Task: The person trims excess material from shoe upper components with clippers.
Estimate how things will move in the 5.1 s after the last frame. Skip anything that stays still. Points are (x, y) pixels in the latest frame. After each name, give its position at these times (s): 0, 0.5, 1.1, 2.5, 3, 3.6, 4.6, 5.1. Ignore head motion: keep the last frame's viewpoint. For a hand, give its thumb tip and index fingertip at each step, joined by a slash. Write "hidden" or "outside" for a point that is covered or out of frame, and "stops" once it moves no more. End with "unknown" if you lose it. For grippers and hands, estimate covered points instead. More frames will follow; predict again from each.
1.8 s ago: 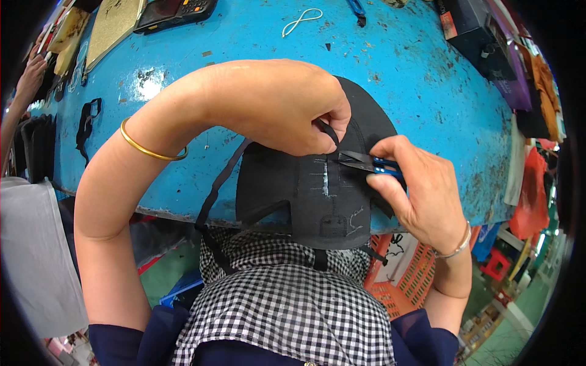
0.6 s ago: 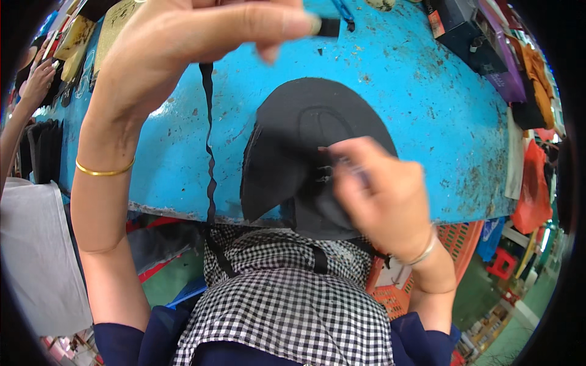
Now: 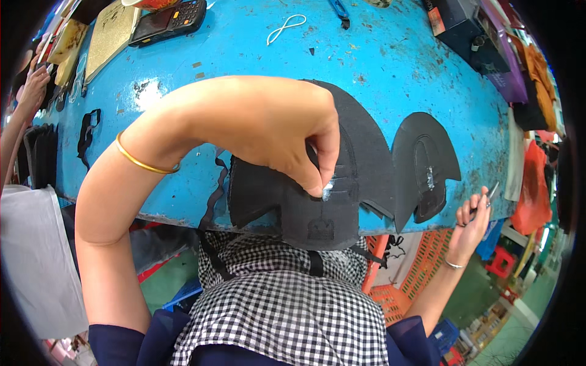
blue-handled thread clippers: (485, 201) (397, 196) (346, 182) (454, 127) (439, 139) (439, 186) stops
long black ribbon: (220, 183) (218, 192) (217, 192) (384, 263) (383, 259) (381, 261) stops
left hand: (315, 184)/(313, 176) (321, 180)/(319, 171) (310, 151)/(311, 140) (373, 249)/(371, 241) (370, 247)/(366, 241) (370, 247)/(368, 240) (367, 244)/(376, 228) (367, 246)/(382, 224)
right hand: (484, 196)/(481, 184) (390, 201)/(395, 192) (359, 188)/(364, 184) (449, 131)/(453, 120) (439, 151)/(440, 135) (420, 196)/(440, 173) (423, 185)/(441, 169) (423, 181)/(445, 174)

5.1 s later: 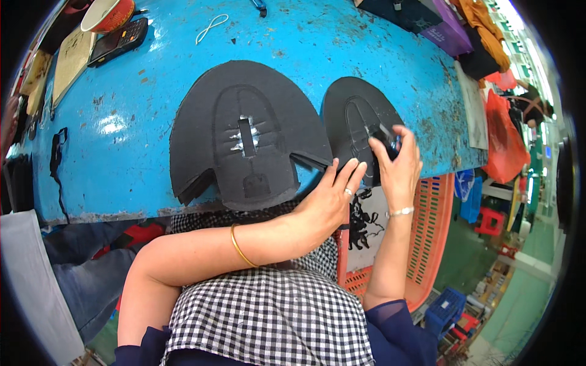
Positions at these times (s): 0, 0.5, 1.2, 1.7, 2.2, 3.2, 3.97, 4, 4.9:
blue-handled thread clippers: (389, 142) (393, 147) (392, 120) (330, 145) (237, 166) (461, 148) (428, 94) (438, 96) (420, 94)
long black ribbon: (344, 227) (343, 227) hidden hidden (215, 255) (337, 207) (353, 225) (355, 226) (348, 218)
black shoe upper: (359, 128) (360, 129) (361, 132) (345, 116) stops
black shoe upper: (245, 134) (245, 134) (245, 134) (245, 134) (241, 131) (377, 140) (380, 138) (383, 139) (364, 117)
left hand: (328, 214)/(339, 189) (328, 212)/(339, 187) (329, 212)/(338, 190) (342, 238)/(347, 228) (236, 274)/(243, 268) (296, 262)/(297, 246) (337, 212)/(330, 205) (338, 211)/(331, 204) (339, 260)/(339, 250)
right hand: (370, 137)/(393, 128) (387, 139)/(388, 130) (382, 121)/(382, 122) (316, 133)/(296, 115) (243, 170)/(245, 130) (445, 145)/(441, 138) (411, 104)/(409, 90) (424, 101)/(424, 88) (414, 98)/(410, 86)

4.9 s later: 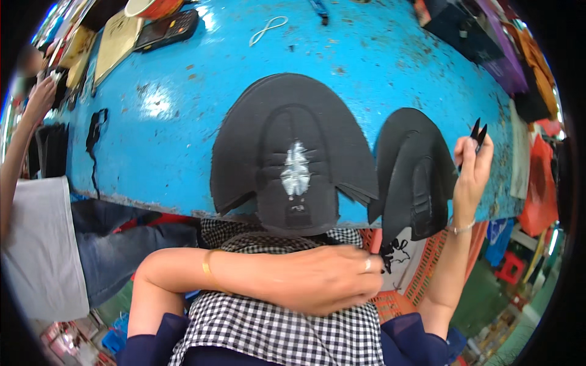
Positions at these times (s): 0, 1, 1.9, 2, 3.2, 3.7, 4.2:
blue-handled thread clippers: (476, 139) (394, 133) (346, 193) (335, 184) (270, 191) hidden hidden
long black ribbon: (377, 259) (201, 182) (200, 186) (204, 180) (202, 175) (174, 157) (201, 175)
black shoe upper: (293, 156) (293, 156) (293, 156) (293, 156) (293, 156) (417, 128) (439, 157)
left hand: (357, 298)/(360, 288) (296, 174)/(298, 168) (295, 144)/(296, 135) (292, 137)/(294, 131) (298, 112)/(295, 106) (234, 77)/(244, 77) (275, 122)/(266, 115)
right hand: (470, 141)/(467, 127) (377, 136)/(382, 130) (342, 198)/(341, 188) (342, 191)/(342, 180) (293, 194)/(292, 167) (465, 158)/(454, 131) (468, 187)/(460, 167)

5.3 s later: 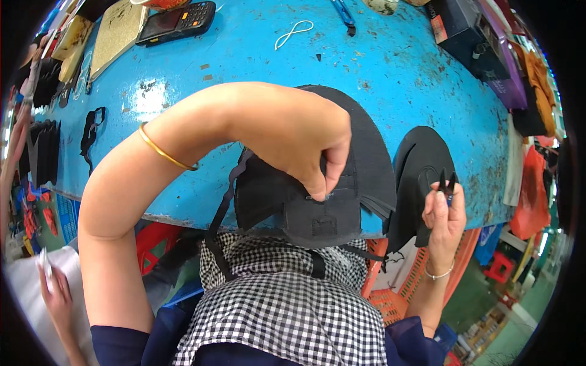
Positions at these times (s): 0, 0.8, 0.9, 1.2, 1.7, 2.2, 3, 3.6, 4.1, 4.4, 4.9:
blue-handled thread clippers: (447, 190) (350, 211) (353, 192) (364, 170) (354, 185) (380, 155) (466, 202) (490, 220) (490, 167) (473, 159) (472, 183)
long black ribbon: (227, 197) (228, 190) (229, 190) (227, 192) (222, 194) (196, 176) (239, 212) (401, 206) (379, 199) (376, 197) (252, 224)
black shoe upper: (307, 188) (307, 188) (307, 188) (307, 188) (307, 188) (328, 159) (423, 163) (452, 205) (443, 195) (439, 191) (429, 169)
left hand: (318, 190)/(317, 181) (317, 151)/(313, 142) (317, 149)/(314, 142) (314, 146)/(310, 140) (324, 111)/(320, 108) (236, 49)/(237, 52) (281, 182)/(280, 172) (377, 293)/(389, 284) (387, 247)/(390, 240) (389, 248)/(390, 245) (182, 276)/(147, 248)
right hand: (439, 193)/(434, 185) (362, 206)/(366, 202) (363, 194)/(367, 191) (363, 178)/(375, 164) (352, 189)/(356, 166) (369, 164)/(373, 149) (431, 192)/(428, 171) (486, 212)/(483, 205) (483, 171)/(488, 161) (468, 166)/(474, 161) (461, 178)/(462, 171)

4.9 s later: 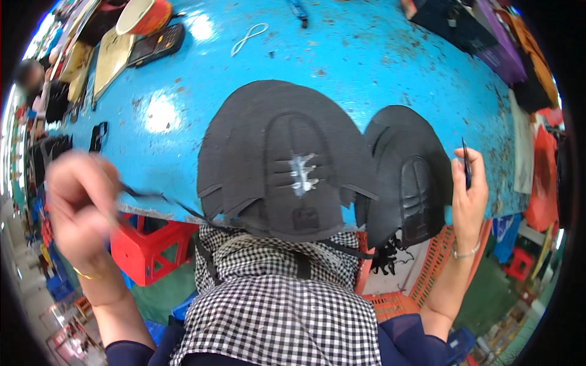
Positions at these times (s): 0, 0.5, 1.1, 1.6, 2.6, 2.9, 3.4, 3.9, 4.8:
blue-handled thread clippers: (466, 165) (366, 154) (319, 208) (307, 194) (302, 162) (308, 156) (260, 203) (290, 197) (349, 186)
long black ribbon: (174, 202) (181, 186) (186, 194) (186, 186) (187, 186) (187, 185) (174, 168) (160, 166) (195, 180)
black shoe upper: (295, 165) (295, 165) (295, 165) (295, 165) (295, 165) (295, 165) (275, 162) (417, 132) (367, 136)
left hand: (108, 227)/(101, 214) (260, 187)/(264, 179) (270, 182)/(273, 177) (264, 157)/(264, 149) (263, 151)/(265, 143) (263, 146)/(264, 138) (225, 81)/(240, 82) (182, 79)/(176, 83) (273, 168)/(277, 162)
right hand: (451, 159)/(453, 152) (347, 164)/(358, 143) (329, 205)/(324, 196) (324, 194)/(317, 185) (298, 168)/(315, 152) (299, 171)/(317, 155) (281, 208)/(273, 180) (457, 160)/(450, 142) (351, 194)/(353, 183)

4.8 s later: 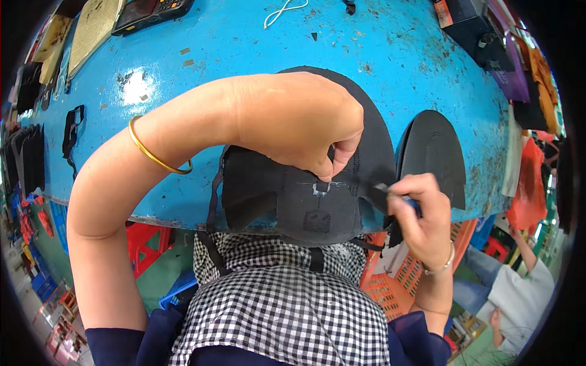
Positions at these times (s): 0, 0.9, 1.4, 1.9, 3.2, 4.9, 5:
blue-handled thread clippers: (389, 192) (358, 156) (281, 189) hidden hidden (470, 162) (449, 170)
long black ribbon: (217, 183) (219, 177) (213, 187) (195, 196) (247, 236) hidden hidden
black shoe upper: (316, 178) (316, 178) (312, 150) (452, 157) (455, 181) (443, 184) (427, 191)
black shoe upper with orange stitching: hidden hidden hidden (359, 169) (366, 173) (328, 151) (328, 151)
left hand: (320, 172)/(321, 164) (311, 134)/(313, 127) (351, 79)/(351, 78) (284, 143)/(273, 130) (316, 169)/(309, 165) (388, 251)/(390, 238) (375, 292)/(377, 285)
right hand: (389, 200)/(394, 191) (356, 166)/(373, 149) (313, 197)/(310, 160) (478, 190)/(468, 170) (470, 219)/(465, 193) (464, 156)/(459, 149) (437, 165)/(430, 155)

